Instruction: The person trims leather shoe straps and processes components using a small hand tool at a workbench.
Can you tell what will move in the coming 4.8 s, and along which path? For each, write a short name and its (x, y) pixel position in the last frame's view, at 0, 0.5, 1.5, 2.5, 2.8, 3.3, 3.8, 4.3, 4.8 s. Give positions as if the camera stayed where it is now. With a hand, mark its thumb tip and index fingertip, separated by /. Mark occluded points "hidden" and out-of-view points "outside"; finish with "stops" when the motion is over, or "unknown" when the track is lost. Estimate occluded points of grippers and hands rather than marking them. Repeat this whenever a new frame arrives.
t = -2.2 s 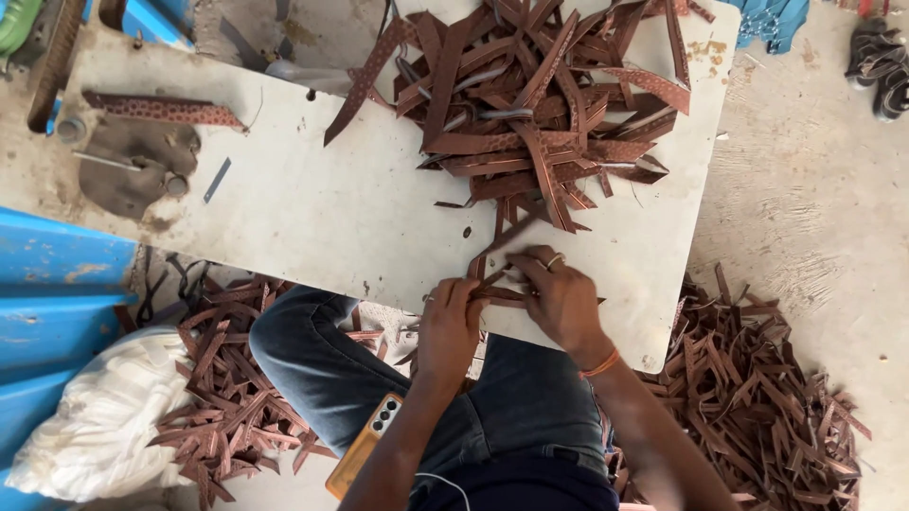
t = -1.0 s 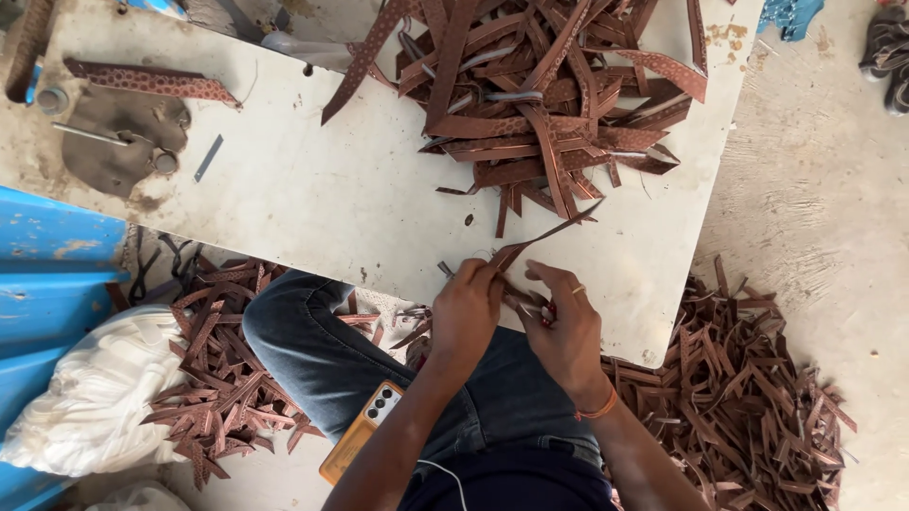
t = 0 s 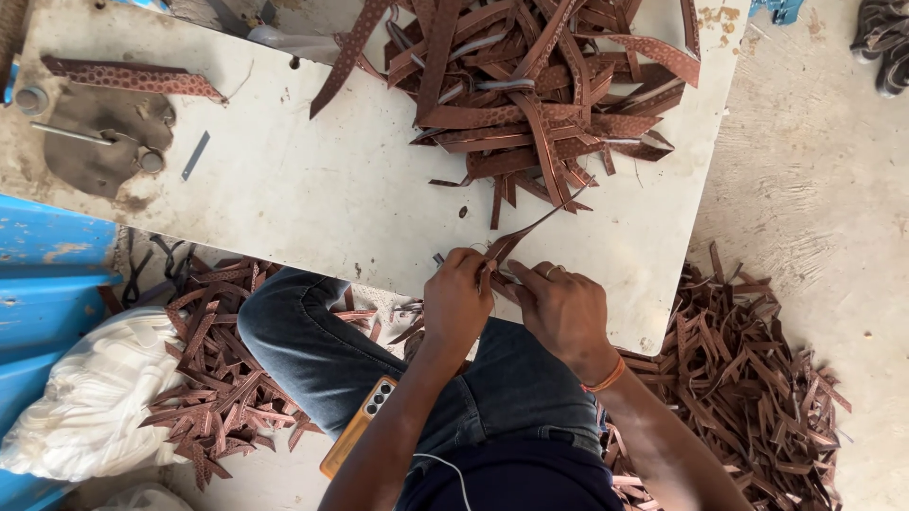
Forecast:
brown V-shaped leather strap: (498, 253) (504, 250) (502, 245) (498, 242) (494, 233) (490, 235) (493, 238) (485, 249) (487, 246)
right hand: (513, 286)/(512, 266) (524, 286)/(519, 267) (509, 280)/(508, 270) (508, 278)/(503, 259) (519, 282)/(515, 264) (506, 283)/(503, 256) (504, 279)/(503, 258) (499, 285)/(494, 269) (496, 272)/(494, 255)

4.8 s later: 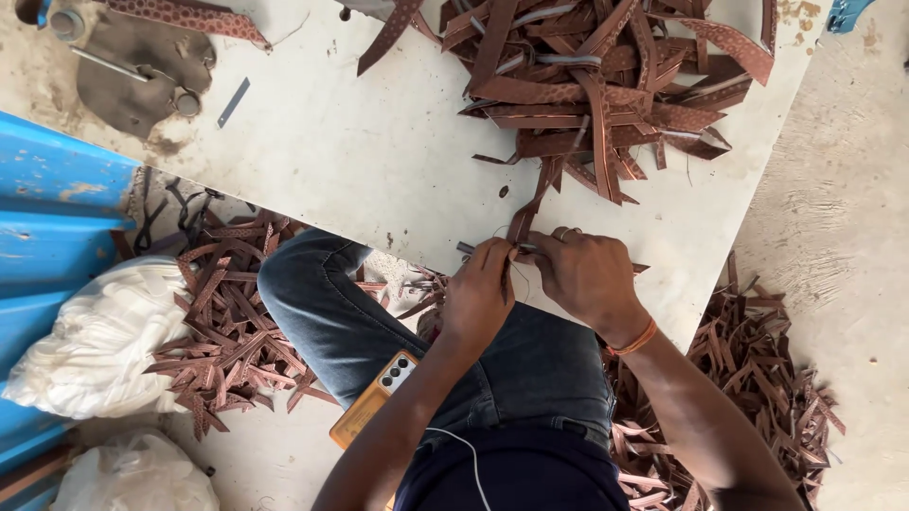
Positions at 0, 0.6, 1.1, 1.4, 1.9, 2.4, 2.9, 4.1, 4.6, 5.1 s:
brown V-shaped leather strap: (521, 226) (524, 229) (527, 230) (522, 225) (521, 228) (517, 226) (517, 228) (546, 257) hidden hidden
brown V-shaped leather strap: (594, 84) (594, 84) (594, 84) (594, 84) (594, 84) (594, 84) (594, 84) (594, 84) (578, 61) (440, 219)
small red-handled thread snips: (530, 250) (537, 251) (534, 252) (539, 257) (530, 256) (525, 252) (534, 252) (534, 318) (536, 126) (494, 251)
left hand: (508, 257)/(506, 248) (511, 258)/(505, 249) (509, 252)/(503, 245) (498, 248)/(497, 245) (490, 241)/(490, 244) (492, 248)/(491, 247) (481, 246)/(482, 244) (414, 312)/(421, 306) (487, 320)/(480, 305) (453, 247)/(439, 217)
right hand: (529, 254)/(527, 237) (539, 263)/(535, 245) (530, 260)/(537, 250) (538, 266)/(540, 251) (536, 262)/(532, 247) (530, 262)/(528, 247) (529, 256)/(547, 251) (531, 315)/(525, 301) (522, 113)/(531, 69) (484, 249)/(481, 215)

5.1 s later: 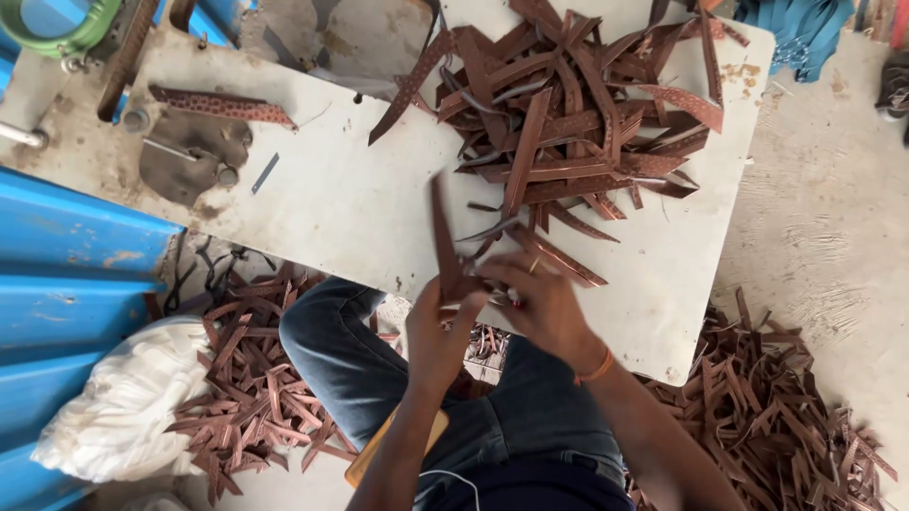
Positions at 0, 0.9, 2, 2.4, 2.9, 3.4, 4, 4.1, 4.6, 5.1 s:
brown V-shaped leather strap: (453, 270) (484, 275) (490, 285) (492, 287) (507, 290) (512, 286) (516, 289) stops
small red-handled thread snips: (501, 294) (593, 300) (528, 336) (558, 332) (544, 333) (556, 331) (533, 321) stops
left hand: (465, 293)/(452, 267) (459, 308)/(465, 269) (486, 311)/(486, 299) (488, 312)/(479, 300) (506, 332)/(501, 303) (510, 310)/(508, 303) (501, 319)/(506, 306) (503, 315)/(507, 305) (507, 321)/(509, 310) (507, 325)/(507, 315)
right hand: (492, 293)/(488, 262) (575, 302)/(575, 283) (514, 338)/(521, 313) (538, 323)/(530, 310) (519, 333)/(511, 323) (537, 332)/(545, 301) (539, 329)/(535, 311) stops

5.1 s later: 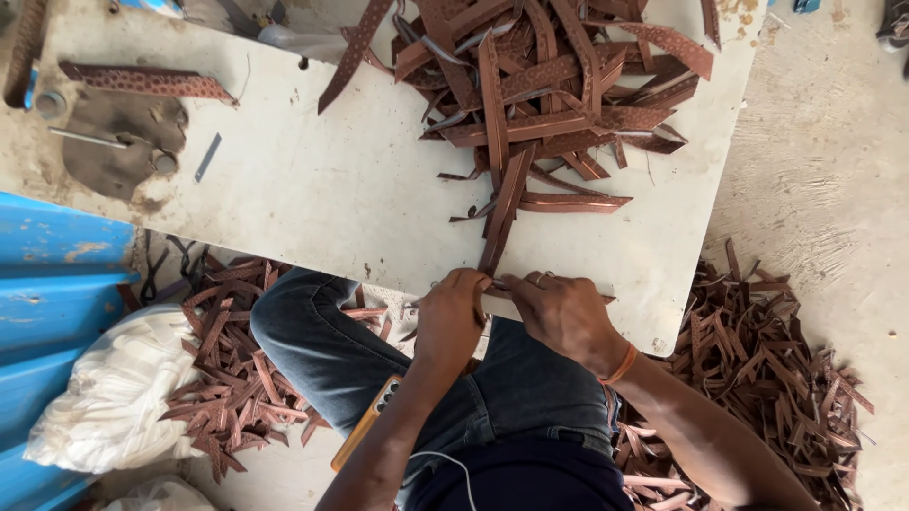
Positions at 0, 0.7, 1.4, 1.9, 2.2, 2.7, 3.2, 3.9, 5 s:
small red-handled thread snips: (501, 287) (502, 282) (505, 286) (542, 298) (507, 283) (514, 288) (509, 281) (552, 300) (552, 297)
left hand: (482, 292)/(482, 281) (483, 287)/(484, 281) (485, 283)/(484, 283) (485, 279)/(478, 278) (488, 282)/(482, 278) (486, 281)/(478, 280) (490, 286)/(482, 285) (508, 291)/(503, 285) (497, 293)/(482, 287)
right hand: (515, 292)/(508, 280) (514, 290)/(506, 271) (512, 293)/(511, 281) (527, 291)/(526, 271) (520, 294)/(511, 274) (521, 296)/(516, 276) (515, 289)/(507, 276) (531, 296)/(542, 271) (535, 293)/(556, 271)

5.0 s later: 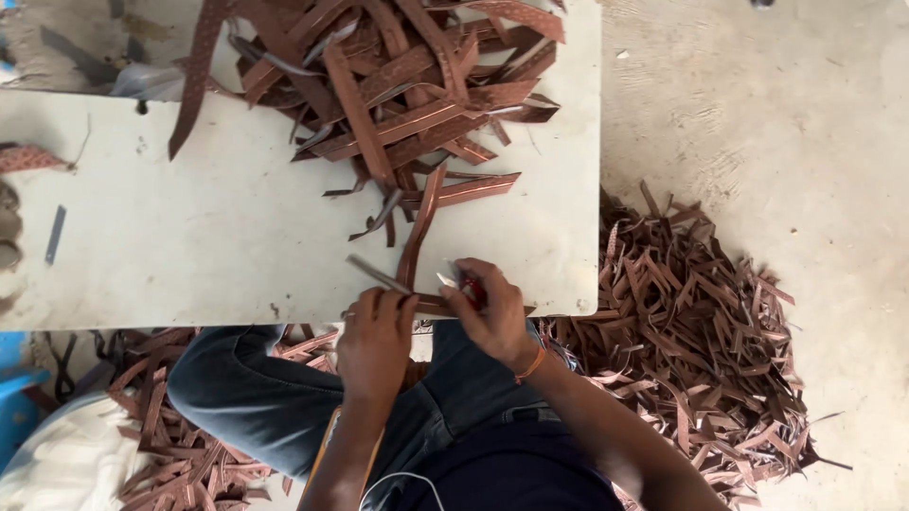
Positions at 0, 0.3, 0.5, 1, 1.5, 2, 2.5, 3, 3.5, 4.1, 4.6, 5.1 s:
small red-handled thread snips: (466, 288) (460, 274) (458, 278) (435, 292) (441, 297) (427, 288) (430, 286) (425, 284) (428, 283) (430, 289) (437, 300) (430, 295)
left hand: (413, 299)/(397, 297) (399, 309)/(401, 275) (415, 294)/(399, 277) (406, 294)/(401, 277) (397, 286)/(396, 283) (406, 285)/(398, 287) (394, 285)/(388, 288) (406, 288)/(395, 291) (395, 286)/(389, 290) (393, 285)/(388, 291) (410, 289)/(400, 293) (393, 281)/(384, 288)
right hand: (448, 289)/(463, 262) (442, 278)/(455, 250) (425, 293)/(451, 242) (406, 292)/(409, 256) (432, 299)/(429, 275) (429, 294)/(422, 281) (429, 293)/(424, 279) (428, 288)/(428, 281) (430, 291)/(427, 278) (431, 298)/(426, 277) (438, 305)/(436, 290) (430, 300)/(430, 286)

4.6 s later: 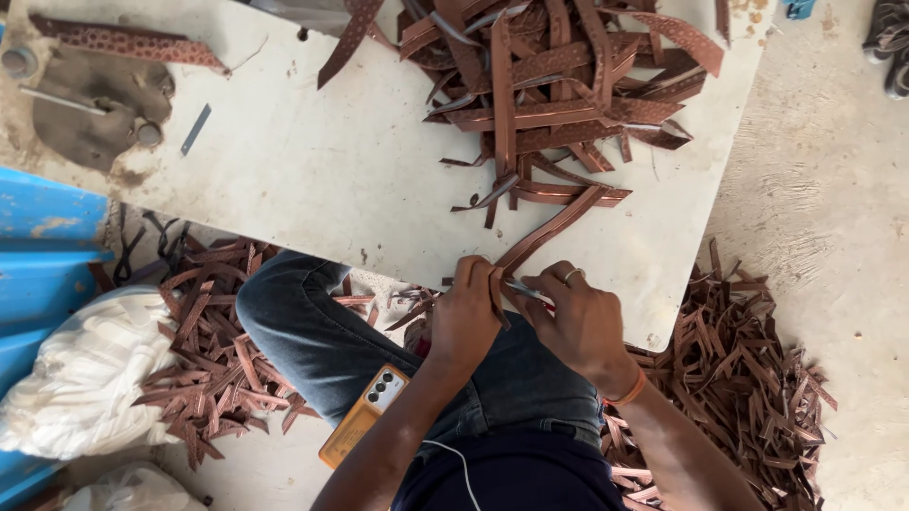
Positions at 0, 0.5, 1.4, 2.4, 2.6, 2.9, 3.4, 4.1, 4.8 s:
small red-handled thread snips: (527, 292) (520, 286) (521, 275) (518, 273) (517, 272) (521, 275) (517, 276) stops
left hand: (502, 274)/(489, 275) (487, 261)/(475, 265) (492, 267)/(482, 270) (475, 255)/(474, 259) (477, 257)/(474, 263) (477, 257)/(475, 265) (473, 257)/(475, 258) (475, 252)/(467, 257) (463, 248)/(463, 254)
right hand: (526, 298)/(528, 283) (518, 290)/(522, 278) (521, 283)/(522, 269) (515, 281)/(522, 267) (512, 280)/(520, 265) (518, 286)/(523, 265) (518, 283)/(520, 271) (510, 284)/(517, 270) (510, 281)/(514, 271)

